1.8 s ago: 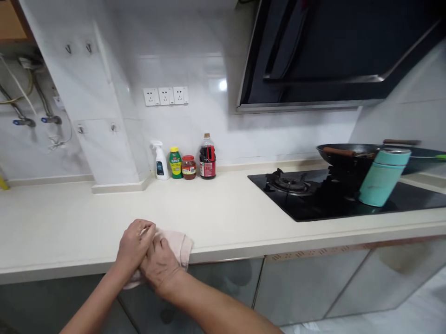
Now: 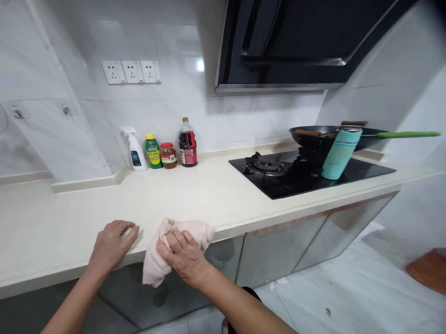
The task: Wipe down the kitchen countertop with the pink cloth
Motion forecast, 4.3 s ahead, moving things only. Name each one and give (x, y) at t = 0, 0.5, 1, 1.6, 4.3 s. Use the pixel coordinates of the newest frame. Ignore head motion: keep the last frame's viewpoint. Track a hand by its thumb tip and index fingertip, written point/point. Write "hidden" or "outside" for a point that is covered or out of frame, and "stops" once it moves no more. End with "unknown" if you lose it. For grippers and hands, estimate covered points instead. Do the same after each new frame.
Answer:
pink cloth: (174, 243) (283, 220) (197, 263) (223, 272) hidden
right hand: (167, 250)/(160, 242) (276, 231)/(285, 216) (191, 272)/(196, 256) (226, 284)/(212, 285) unknown

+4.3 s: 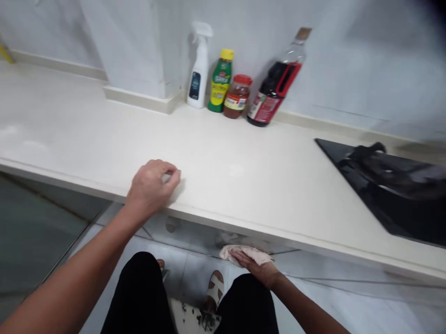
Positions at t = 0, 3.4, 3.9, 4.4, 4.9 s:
pink cloth: hidden hidden (329, 296) outside outside
left hand: (176, 173)/(177, 176) (312, 234)/(354, 231) (309, 234)/(342, 228) (307, 236)/(335, 227) (304, 239)/(331, 227)

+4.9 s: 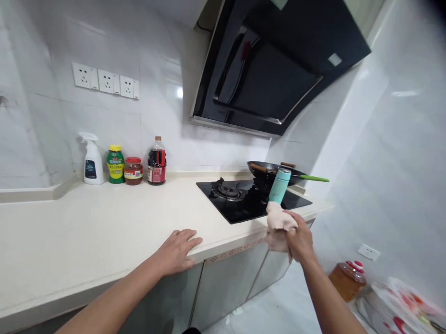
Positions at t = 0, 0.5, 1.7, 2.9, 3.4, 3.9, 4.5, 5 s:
pink cloth: (279, 226) (247, 221) hidden (222, 233) (268, 216) (265, 210) (222, 231) (224, 208)
left hand: (192, 260)/(202, 242) (195, 264)/(201, 236) (204, 249)/(199, 232) (201, 251)/(195, 233) (202, 249)/(197, 237) (204, 248)/(198, 236) (202, 249)/(197, 237) (201, 253)/(196, 238)
right hand: (285, 231)/(281, 214) (247, 210)/(248, 210) unknown

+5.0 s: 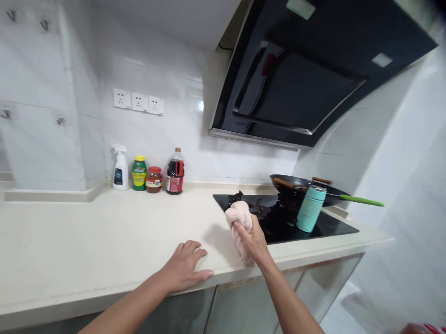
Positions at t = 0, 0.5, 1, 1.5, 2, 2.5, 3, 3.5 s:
pink cloth: (240, 227) (226, 235) (205, 203) (149, 221) (208, 217) (170, 266) (229, 248) (165, 270)
left hand: (211, 276)/(208, 257) (176, 291)/(185, 256) (179, 274)/(188, 266) (163, 231)/(167, 234) (157, 230)/(157, 234) (159, 234)/(160, 237) (163, 237)/(162, 241) (165, 233)/(165, 238)
right hand: (235, 227)/(237, 221) (220, 239)/(224, 227) (195, 203)/(203, 199) (145, 233)/(148, 217) (205, 223)/(209, 214) (163, 281)/(165, 260) (228, 255)/(235, 246) (152, 293)/(163, 265)

